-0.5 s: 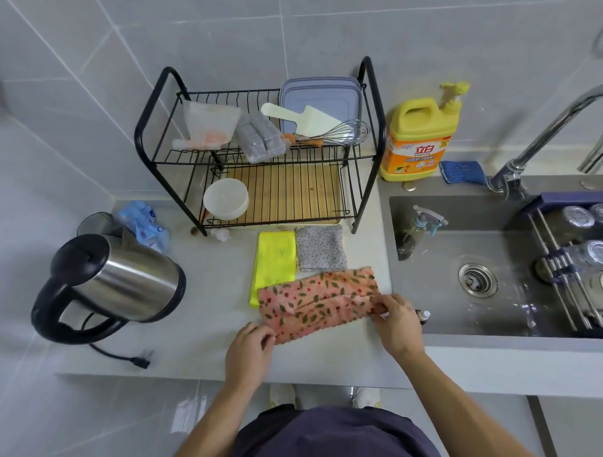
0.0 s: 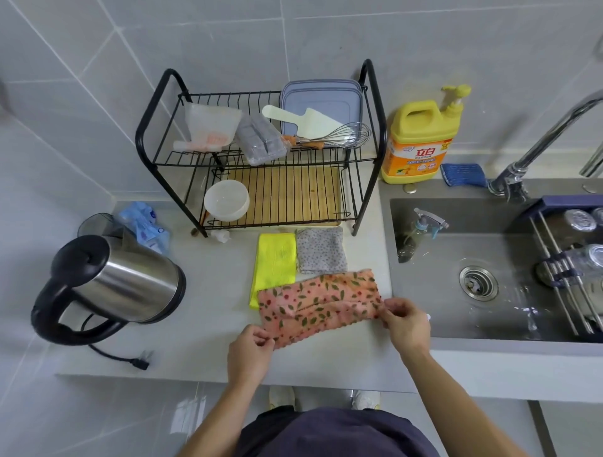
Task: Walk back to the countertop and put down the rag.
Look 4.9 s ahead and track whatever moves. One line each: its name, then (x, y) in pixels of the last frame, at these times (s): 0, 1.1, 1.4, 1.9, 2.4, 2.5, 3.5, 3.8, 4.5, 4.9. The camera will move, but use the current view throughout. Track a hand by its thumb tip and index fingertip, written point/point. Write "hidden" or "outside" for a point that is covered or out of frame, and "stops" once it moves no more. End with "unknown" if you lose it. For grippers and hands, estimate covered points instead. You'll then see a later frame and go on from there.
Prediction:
pink floral patterned rag: (319, 306) (321, 308) (319, 308) (320, 307) (321, 311) (323, 315) (324, 307) (327, 301) (332, 340) (305, 346)
left hand: (270, 340)/(268, 338) (258, 319)/(257, 324) (272, 343)/(270, 352) (275, 338)/(265, 345) (276, 348)/(270, 353) (273, 350)/(269, 350) (256, 308)/(251, 304) (256, 297)/(255, 292) (270, 354)/(273, 357) (282, 333)/(295, 333)
right hand: (380, 306)/(382, 308) (381, 290)/(391, 287) (376, 301)/(384, 301) (378, 308)/(387, 310) (373, 326)/(384, 321) (377, 337)/(385, 328) (393, 303)/(408, 302) (403, 290)/(414, 287) (394, 351)/(399, 347) (328, 351)/(325, 338)

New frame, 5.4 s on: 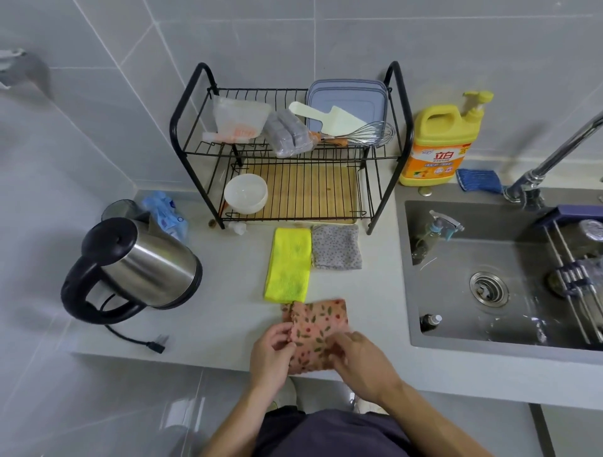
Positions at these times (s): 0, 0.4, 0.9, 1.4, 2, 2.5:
pink floral patterned rag: (316, 335) (309, 337) (309, 339) (317, 342) (344, 288) (336, 298)
left hand: (293, 347)/(295, 329) (284, 334)/(281, 337) (279, 334)/(274, 324) (293, 328)/(303, 305) (313, 290)/(322, 283) (315, 333)/(323, 316)
right hand: (330, 352)/(328, 341) (333, 345)/(332, 339) (330, 316)/(334, 301) (339, 326)/(336, 315) (372, 287)/(368, 281) (365, 336)/(361, 313)

